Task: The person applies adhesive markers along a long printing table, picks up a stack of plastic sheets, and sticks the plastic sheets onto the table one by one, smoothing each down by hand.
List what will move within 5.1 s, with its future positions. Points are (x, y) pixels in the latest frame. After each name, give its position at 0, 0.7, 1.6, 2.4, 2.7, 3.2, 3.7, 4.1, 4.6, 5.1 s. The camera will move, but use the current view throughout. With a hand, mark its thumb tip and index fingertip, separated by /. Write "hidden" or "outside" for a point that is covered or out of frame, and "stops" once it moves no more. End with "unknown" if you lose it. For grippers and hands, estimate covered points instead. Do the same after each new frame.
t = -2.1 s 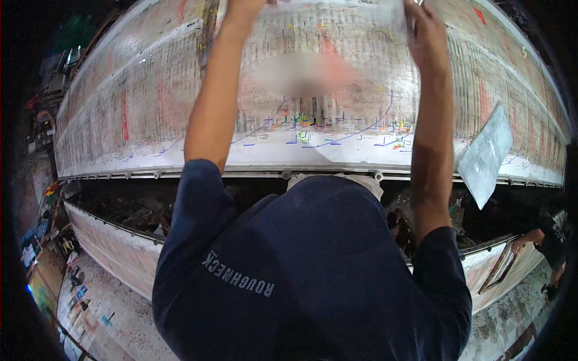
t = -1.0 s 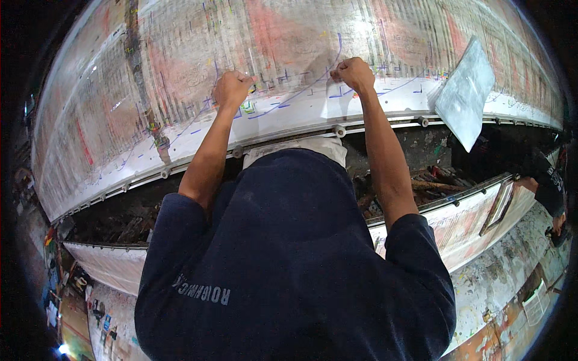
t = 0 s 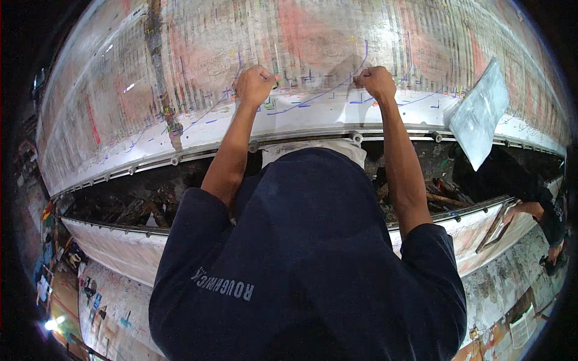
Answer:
clear plastic sheet: (318, 50) (317, 34) hidden hidden hidden hidden hidden hidden hidden hidden
clear plastic sheet: hidden hidden hidden hidden hidden hidden hidden (473, 115) (514, 125) (439, 61)
left hand: (278, 77)/(266, 80) (318, 28)/(316, 7) (419, 91)/(419, 80) (452, 109)/(449, 104) (467, 108)/(464, 103) (464, 116)/(460, 118) (459, 118)/(454, 118) (462, 119)/(455, 117) (454, 112)/(452, 107) (437, 40)/(435, 42)
right hand: (355, 82)/(362, 82) (315, 87)/(329, 61) (469, 141)/(478, 145) (469, 150)/(485, 150) (478, 150)/(489, 152) (458, 122)/(459, 121) (460, 126)/(454, 127) (454, 126)/(453, 131) (545, 127)/(544, 128) (436, 59)/(433, 54)

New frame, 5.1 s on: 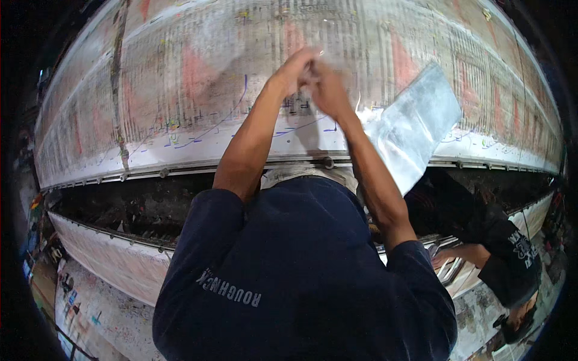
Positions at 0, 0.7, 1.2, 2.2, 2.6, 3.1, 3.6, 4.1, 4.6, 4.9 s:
stack of plastic sheets: (414, 126) (414, 126) (414, 126) (414, 126) (414, 126) (414, 126) (403, 117) (421, 107) (533, 91) (486, 102)
clear plastic sheet: (339, 77) (293, 65) (291, 67) (294, 72) (303, 63) (303, 63) (303, 63) hidden hidden hidden
left hand: (317, 53)/(323, 57) (264, 92)/(254, 95) (255, 91)/(247, 95) (253, 93)/(248, 92) (295, 90)/(294, 73) (300, 31)/(293, 11) (335, 97)/(330, 78) (385, 120)/(379, 104) (536, 88)/(538, 70) (477, 105)/(479, 87)
right hand: (308, 77)/(310, 71) (334, 104)/(338, 103) (326, 105)/(338, 107) (328, 105)/(339, 103) (295, 109)/(305, 86) (295, 124)/(307, 96) (408, 144)/(429, 145) (447, 132)/(444, 131) (547, 125)/(543, 117) (490, 134)/(491, 138)

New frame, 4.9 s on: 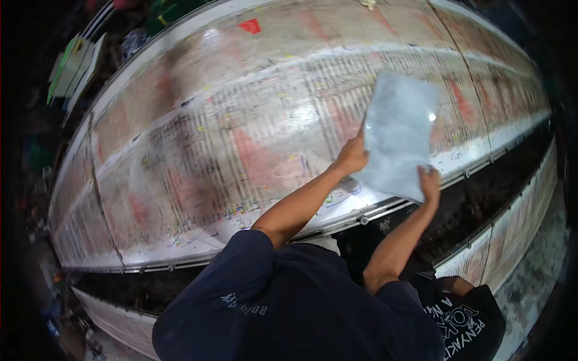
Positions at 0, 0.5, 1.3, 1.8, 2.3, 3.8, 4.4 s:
stack of plastic sheets: (399, 134) (393, 140) (393, 141) (392, 143) (389, 148) stops
clear plastic sheet: hidden hidden (393, 165) (447, 120) (391, 103) (260, 167) (260, 169)
left hand: (371, 152)/(370, 126) (358, 164)/(353, 158) (358, 168)/(350, 165) (351, 160)/(347, 161) (340, 120)/(342, 128) (231, 195)/(223, 197) (234, 197)/(225, 199)
right hand: (422, 168)/(431, 169) (392, 183)/(405, 188) (406, 195)/(408, 197) (478, 111)/(477, 107) (458, 30)/(449, 20) (285, 186)/(294, 185) (284, 187)/(293, 186)

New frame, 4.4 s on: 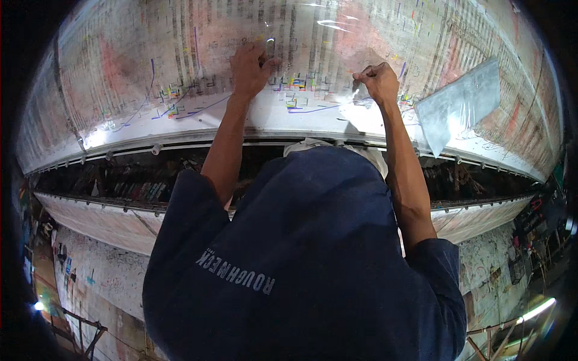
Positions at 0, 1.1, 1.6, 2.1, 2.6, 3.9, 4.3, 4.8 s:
stack of plastic sheets: (458, 106) (458, 106) (458, 106) (453, 93) (468, 96) (487, 134) stops
clear plastic sheet: (318, 38) (331, 33) (331, 33) hidden hidden hidden hidden hidden
clear plastic sheet: hidden hidden hidden hidden hidden (454, 123) (391, 32) (387, 44)
left hand: (280, 63)/(264, 61) (332, 61)/(338, 43) (345, 1)/outside (406, 63)/(402, 50) (436, 95)/(419, 84) (459, 111)/(459, 107) (379, 53)/(371, 50) (357, 79)/(345, 78)
right hand: (354, 76)/(363, 80) (332, 73)/(349, 49) (325, 81)/(342, 54) (439, 135)/(451, 136) (464, 133)/(461, 121) (453, 153)/(451, 151) (425, 88)/(422, 88) (413, 97)/(414, 95)

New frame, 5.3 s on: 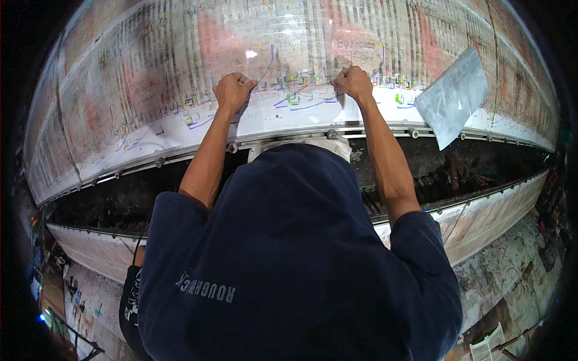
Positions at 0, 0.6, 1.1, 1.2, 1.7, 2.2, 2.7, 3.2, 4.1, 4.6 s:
stack of plastic sheets: (452, 97) (452, 97) (452, 97) (452, 97) (452, 97) (452, 97) (453, 92) (516, 103) (490, 108) (493, 110)
left hand: (256, 83)/(247, 87) (256, 82)/(245, 86) (258, 82)/(249, 78) (277, 79)/(273, 69) (301, 21)/(298, 1) (325, 33)/(317, 19) (421, 89)/(411, 71) (507, 95)/(500, 76) (474, 92)/(474, 89) (483, 105)/(481, 103)
right hand: (334, 81)/(341, 82) (334, 81)/(341, 83) (337, 77)/(343, 68) (315, 79)/(319, 62) (297, 100)/(310, 72) (379, 87)/(386, 76) (437, 128)/(434, 129) (535, 120)/(532, 109) (473, 139)/(468, 137) (476, 135)/(478, 144)

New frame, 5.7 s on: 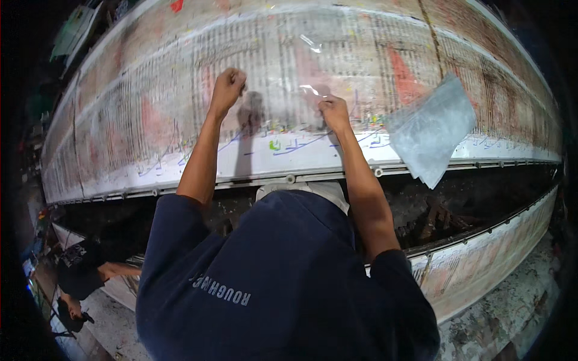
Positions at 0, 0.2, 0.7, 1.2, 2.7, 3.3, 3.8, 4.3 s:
stack of plastic sheets: (433, 131) (433, 131) (433, 131) (433, 131) (433, 131) (432, 128) (436, 113) (504, 104)
clear plastic sheet: (282, 68) (261, 103) (256, 102) (257, 105) (250, 87) hidden hidden hidden
left hand: (245, 76)/(245, 80) (229, 126)/(226, 128) (228, 131)/(223, 136) (230, 132)/(226, 136) (261, 75)/(256, 57) (325, 99)/(322, 88) (402, 114)/(384, 99) (496, 109)/(492, 95)
right hand: (320, 99)/(320, 103) (296, 124)/(300, 123) (293, 127)/(303, 130) (296, 127)/(306, 129) (265, 145)/(281, 121) (427, 167)/(435, 178) (443, 145)/(440, 144) (542, 131)/(537, 122)

